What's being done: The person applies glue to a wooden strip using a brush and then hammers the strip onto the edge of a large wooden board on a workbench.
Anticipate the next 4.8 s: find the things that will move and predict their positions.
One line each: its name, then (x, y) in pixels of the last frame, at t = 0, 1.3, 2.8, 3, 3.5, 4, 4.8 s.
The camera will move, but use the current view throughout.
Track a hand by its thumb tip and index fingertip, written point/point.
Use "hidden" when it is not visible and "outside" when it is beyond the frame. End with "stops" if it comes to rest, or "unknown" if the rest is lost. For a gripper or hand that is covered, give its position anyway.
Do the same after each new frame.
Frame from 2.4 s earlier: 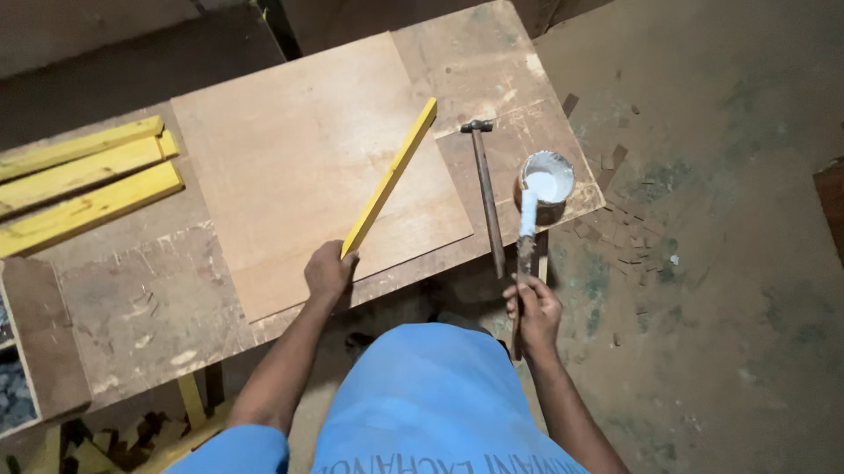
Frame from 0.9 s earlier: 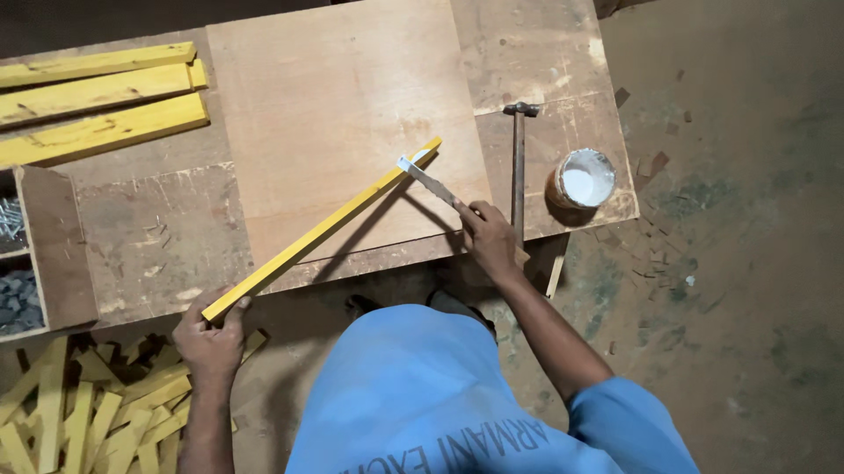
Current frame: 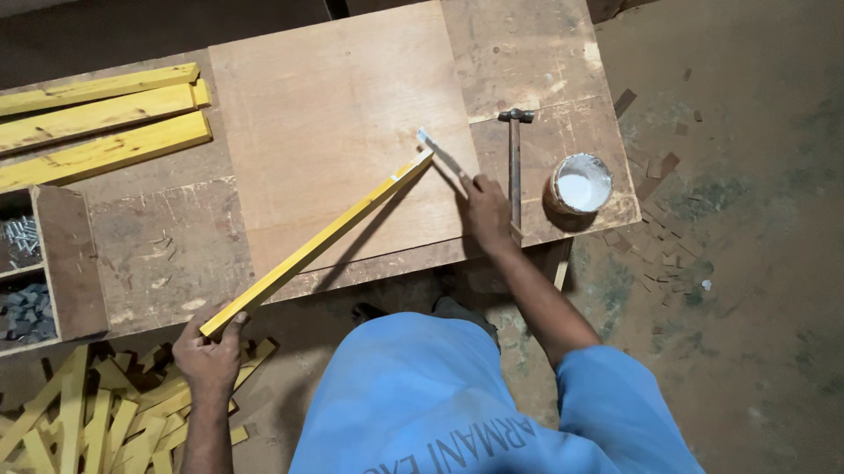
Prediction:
yellow wooden strip with glued edge: (323, 238) (326, 238) (349, 213) (354, 210) (360, 190) (356, 190) (352, 187)
flat wooden glue spreader stick: (468, 184) (427, 230) (403, 235) (402, 229) (426, 216) (386, 269) (353, 283)
left hand: (240, 317)/(226, 304) (244, 314)/(232, 304) (280, 287)/(269, 280) (290, 284)/(279, 275) (305, 261)/(292, 251) (302, 259)/(292, 248) (305, 259)/(291, 244)
right hand: (469, 196)/(461, 179) (429, 240)/(421, 220) (428, 253)/(400, 229) (405, 243)/(398, 218) (430, 227)/(419, 207) (410, 282)/(396, 264) (375, 295)/(356, 275)

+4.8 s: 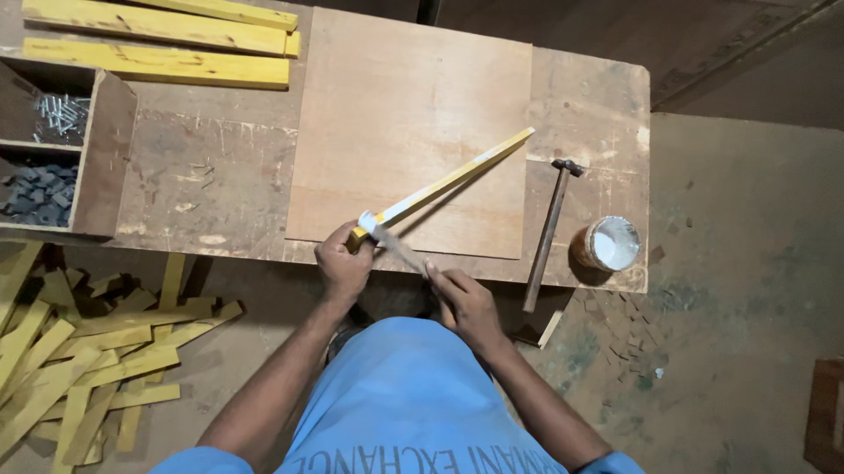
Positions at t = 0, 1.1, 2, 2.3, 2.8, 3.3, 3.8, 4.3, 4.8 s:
yellow wooden strip with glued edge: (446, 182) (451, 181) (457, 188) (448, 188) (452, 212) (426, 257) (420, 262) (411, 252) (410, 247)
flat wooden glue spreader stick: (425, 269) (430, 273) (483, 246) (605, 251) (653, 287) (655, 280) stops
left hand: (378, 233)/(369, 216) (391, 227)/(381, 210) (397, 235)/(388, 218) (373, 242)/(364, 226) (381, 280)/(370, 273) (354, 335)/(344, 329) (313, 283)/(310, 271) (303, 250)/(301, 241) (305, 245)/(303, 231)
right hand: (440, 286)/(431, 261) (446, 293)/(436, 274) (492, 269)/(488, 246) (615, 272)/(618, 265) (663, 286)/(660, 281) (533, 217)/(540, 188) (531, 256)/(537, 244) (519, 264)/(529, 249) (520, 262)/(527, 251)

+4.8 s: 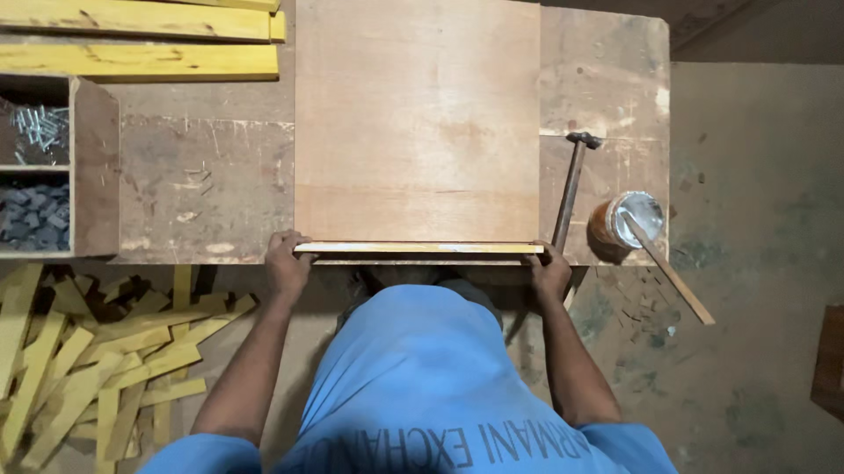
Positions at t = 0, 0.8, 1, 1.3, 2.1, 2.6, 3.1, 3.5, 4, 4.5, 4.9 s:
large square plywood board: (417, 116) (417, 116) (417, 116) (412, 120) (416, 124) (418, 133) (424, 125) (438, 119) (431, 127) stops
left hand: (310, 254)/(307, 240) (282, 237)/(283, 225) (276, 233)/(284, 233) (250, 231)/(271, 235) (251, 238)/(272, 246) (276, 239)/(277, 247) (292, 251)/(290, 241) (300, 250)/(298, 232) (300, 249)/(300, 242) (305, 254)/(306, 239) (304, 252)/(306, 237)
right hand: (530, 255)/(536, 243) (545, 253)/(542, 234) (543, 252)/(539, 235) (538, 260)/(534, 239) (567, 240)/(557, 241) (564, 245)/(558, 247) (561, 249)/(558, 245) (551, 235)/(553, 222) (553, 243)/(558, 227) (546, 256)/(552, 229) (547, 252)/(550, 231)

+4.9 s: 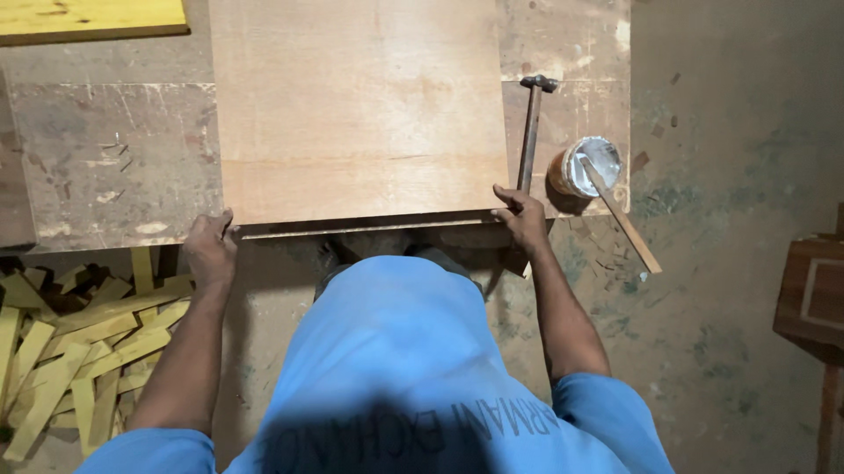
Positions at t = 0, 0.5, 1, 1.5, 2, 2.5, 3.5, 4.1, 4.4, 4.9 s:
large square plywood board: (357, 79) (360, 81) (358, 81) (348, 68) (350, 69) (340, 77) (346, 77) (344, 68) (352, 64) (354, 63)
narrow yellow wooden strip: hidden hidden hidden hidden hidden hidden hidden outside (96, 4) outside
yellow wooden plank with dark knots: (79, 17) (79, 17) (79, 17) (79, 17) (79, 17) (79, 17) outside outside outside outside
left hand: (231, 228)/(230, 212) (225, 227)/(227, 212) (227, 232)/(229, 219) (210, 228)/(213, 212) (121, 154)/(124, 144) (123, 73)/(126, 63) (99, 22)/outside (58, 49)/(64, 25) (92, 43)/(94, 25) (132, 23)/outside
right hand: (495, 211)/(497, 188) (493, 211)/(496, 188) (494, 203)/(494, 183) (501, 183)/(498, 170) (435, 175)/(442, 163) (456, 160)/(483, 156) (483, 138)/(482, 168) stops

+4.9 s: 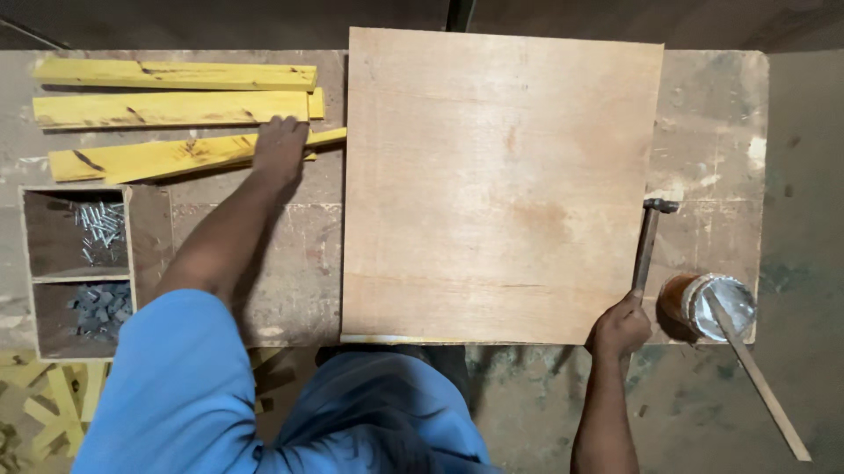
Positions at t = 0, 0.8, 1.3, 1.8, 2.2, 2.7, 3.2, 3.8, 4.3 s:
yellow wooden strip with glued edge: (462, 341) (462, 341) (462, 341) (471, 335) (486, 321) hidden hidden (488, 330) hidden
large square plywood board: (498, 188) (485, 187) (488, 185) (496, 182) (505, 172) (499, 171) (491, 177) (477, 184) (483, 184)
narrow yellow wooden strip: (323, 137) (332, 131) (341, 112) (352, 118) (352, 118) (352, 118) hidden hidden hidden
yellow wooden plank with dark knots: (178, 155) (196, 158) stops
left hand: (296, 155)/(304, 131) (315, 142)/(314, 124) (330, 115)/(332, 99) (352, 312)/(348, 277) (371, 322)/(371, 289) (370, 329)/(371, 307) (370, 330)/(373, 311) (363, 328)/(366, 308) (361, 322)/(357, 308)
right hand: (636, 291)/(621, 309) (633, 285)/(620, 299) (632, 285)/(616, 309) (638, 272)/(627, 293) (650, 261)/(635, 282) (647, 261)/(636, 282) (645, 264)/(633, 278) (625, 306)/(633, 273) (619, 325)/(630, 299)

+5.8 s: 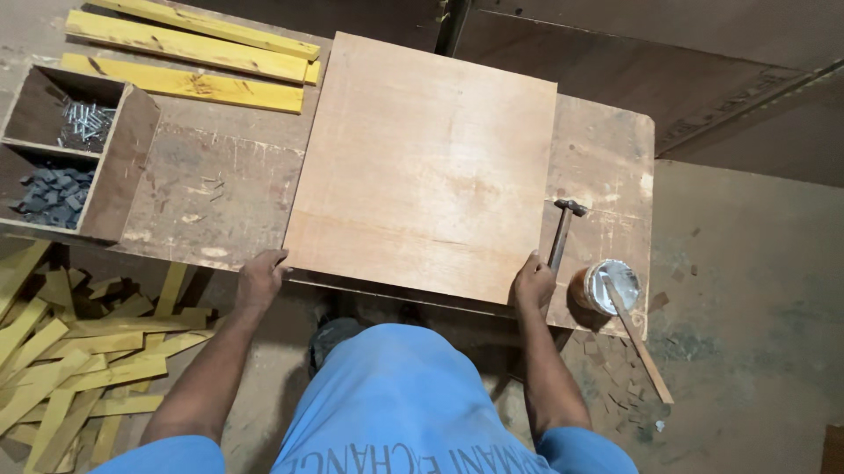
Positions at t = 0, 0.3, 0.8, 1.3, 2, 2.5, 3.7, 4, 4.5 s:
large square plywood board: (422, 166) (424, 164) (423, 174) (423, 173) (424, 183) (421, 179) (419, 186) (423, 185) (406, 163)
left hand: (280, 267)/(284, 251) (286, 266)/(286, 251) (284, 263)/(286, 249) (294, 263)/(297, 249) (288, 162)/(289, 135) (334, 122)/(343, 113) (322, 84)/(328, 65) (295, 96)/(297, 77) (269, 250)/(275, 234)
right hand: (535, 251)/(530, 269) (536, 250)/(532, 268) (531, 248)/(531, 265) (535, 252)/(533, 272) (533, 250)/(527, 273) (526, 248)/(515, 272) (528, 252)/(519, 277) (529, 250)/(522, 271) (536, 273)/(548, 272)

